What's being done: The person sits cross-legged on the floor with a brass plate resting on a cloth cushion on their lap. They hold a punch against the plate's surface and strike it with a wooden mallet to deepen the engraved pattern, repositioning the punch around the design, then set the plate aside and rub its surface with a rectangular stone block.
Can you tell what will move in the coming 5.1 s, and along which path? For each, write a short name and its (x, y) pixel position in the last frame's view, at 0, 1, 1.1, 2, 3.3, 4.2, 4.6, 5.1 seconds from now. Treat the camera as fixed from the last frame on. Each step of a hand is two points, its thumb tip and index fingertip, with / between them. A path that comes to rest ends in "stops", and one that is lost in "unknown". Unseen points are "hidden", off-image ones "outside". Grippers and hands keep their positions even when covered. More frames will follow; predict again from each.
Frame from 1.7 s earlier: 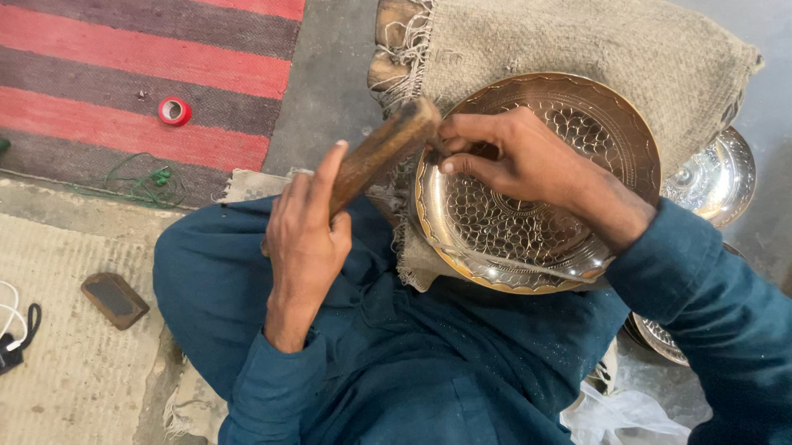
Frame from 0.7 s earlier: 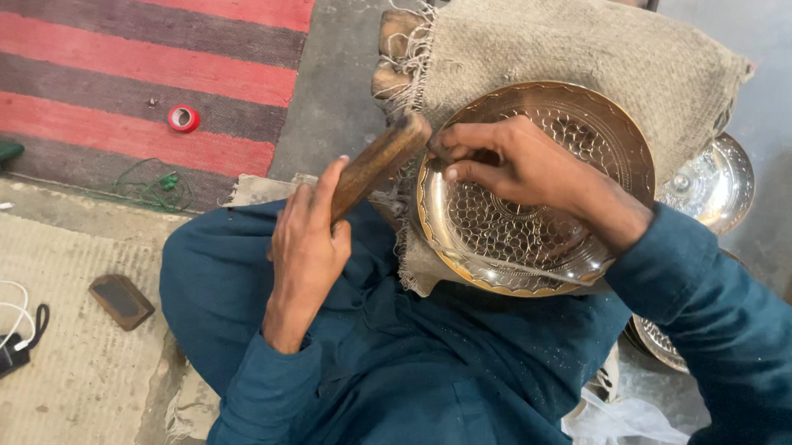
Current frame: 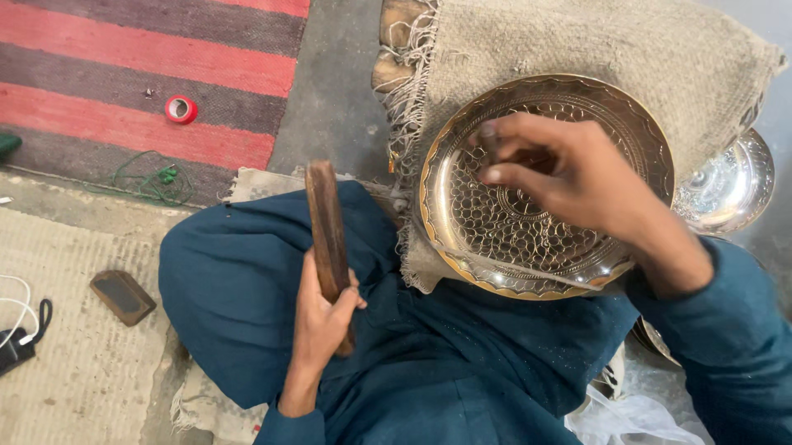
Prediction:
wooden mallet stick: (330, 253) (352, 177) (363, 183) (336, 170) (346, 166) (333, 167) (333, 165) (325, 267)
small metal punch: (488, 140) (447, 149) (448, 154) (455, 138) (449, 139) (447, 140) (447, 140) (496, 137)
left hand: (355, 287)/(340, 242) (347, 216)/(330, 146) (345, 221)/(338, 152) (345, 214)/(320, 143) (343, 203)/(326, 138) (347, 202)/(334, 138) (347, 206)/(343, 138) (337, 291)/(325, 248)
right hand: (498, 177)/(485, 139) (465, 175)/(457, 160) (460, 178)/(445, 158) (467, 171)/(458, 143) (467, 165)/(454, 141) (460, 170)/(452, 149) (460, 170)/(447, 148) (495, 167)/(505, 141)

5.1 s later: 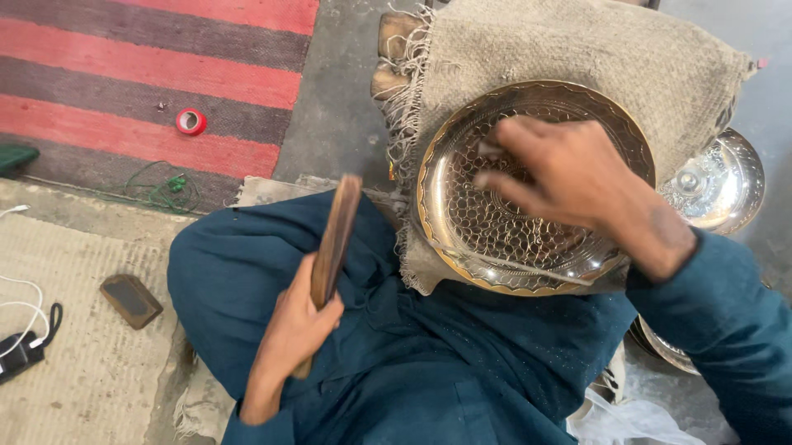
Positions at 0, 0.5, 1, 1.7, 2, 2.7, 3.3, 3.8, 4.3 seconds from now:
wooden mallet stick: (327, 269) (370, 350) stops
small metal punch: (491, 145) (673, 140) (639, 232) (640, 301) (649, 338) (667, 421) (627, 281) (579, 108) (541, 168)
engraved brass plate: (536, 188) (536, 188) (530, 189) (574, 229) (685, 284) (564, 390) (534, 362) stops
rectangular stone block in wooden frame: (130, 300) (130, 300) (125, 289) (425, 190) (451, 196) (288, 171) (179, 226) (487, 102) (476, 91)
left hand: (339, 296)/(327, 255) (208, 329)/(203, 310) (154, 271)/(68, 259) (413, 213)/(412, 129) (442, 224)/(444, 145) (303, 213)/(251, 138) (215, 246)/(126, 198) (488, 154)/(481, 50) (469, 141)/(467, 47)
right hand: (491, 173)/(501, 149) (645, 140)/(655, 175) (622, 241)/(616, 242) (633, 298)/(612, 303) (716, 350)/(703, 331) (648, 399)/(644, 395) (710, 318)/(696, 320) (580, 146)/(603, 85) (545, 179)/(561, 120)

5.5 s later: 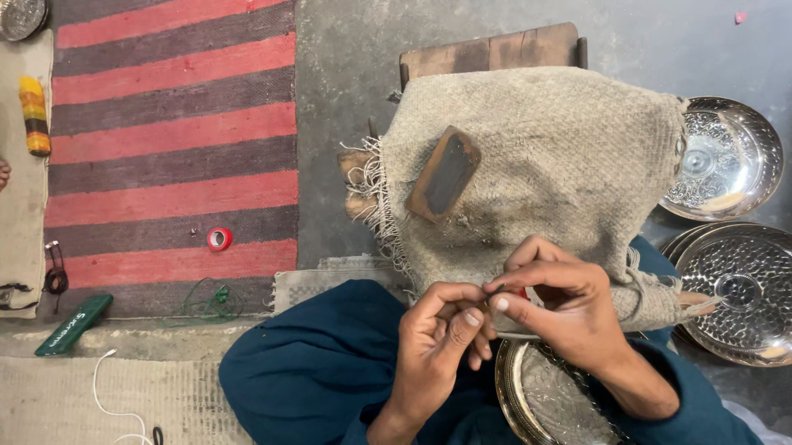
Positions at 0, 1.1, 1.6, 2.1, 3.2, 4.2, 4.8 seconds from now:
small metal punch: (480, 303) (420, 228) hidden hidden hidden hidden hidden
rectangular stone block in wooden frame: (444, 174) (436, 190) (431, 195) (438, 185) stops
left hand: (477, 311)/(486, 296) (416, 252)/(415, 230) (411, 253)/(419, 212) (416, 241)/(426, 205) (407, 244)/(417, 204) stops
right hand: (500, 303)/(493, 285) (469, 207)/(429, 119) (466, 211)/(425, 125) (464, 207)/(425, 131) (462, 208)/(420, 122) (464, 209)/(424, 127) (463, 211)/(425, 127)

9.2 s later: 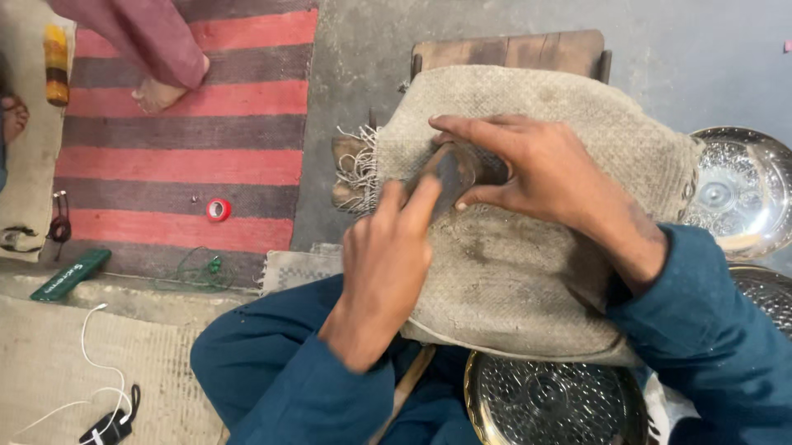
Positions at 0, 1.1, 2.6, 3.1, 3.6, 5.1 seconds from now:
left hand: (409, 237)/(424, 191) (409, 236)/(426, 196) (414, 231)/(430, 192) (400, 243)/(420, 190) (409, 227)/(426, 185) (417, 314)/(432, 297)

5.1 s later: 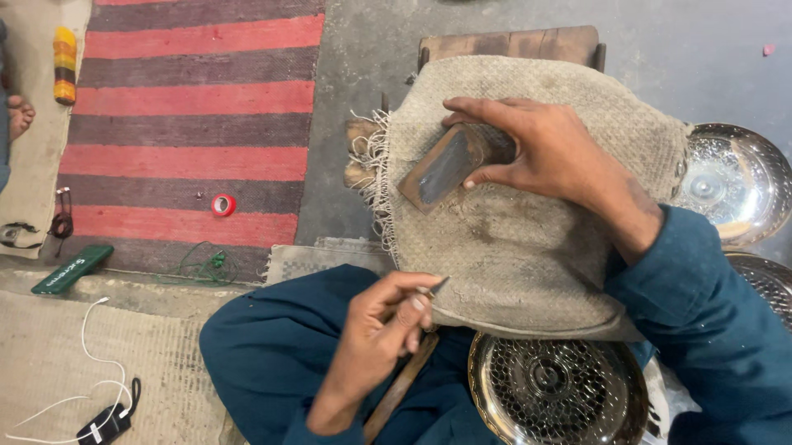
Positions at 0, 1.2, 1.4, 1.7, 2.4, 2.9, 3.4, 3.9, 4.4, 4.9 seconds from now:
small metal punch: (428, 294) (393, 249) (414, 202) hidden hidden hidden hidden hidden hidden hidden
rectangular stone block in wooden frame: (444, 168) (442, 172) (443, 173) (438, 175) (431, 178) (433, 173) (426, 176) (440, 169) (427, 176) (440, 166)
left hand: (423, 301)/(437, 284) (413, 242)/(413, 217) (414, 223)/(415, 201) (413, 235)/(414, 210) (406, 226)/(423, 184) (406, 230)/(420, 187) (401, 232)/(416, 188) (407, 226)/(423, 185) (399, 232)/(415, 185) (408, 233)/(423, 193)
right hand: (473, 193)/(448, 103) (475, 193)/(452, 110) (473, 198)/(450, 111) (469, 202)/(446, 114) (460, 202)/(434, 116) stops

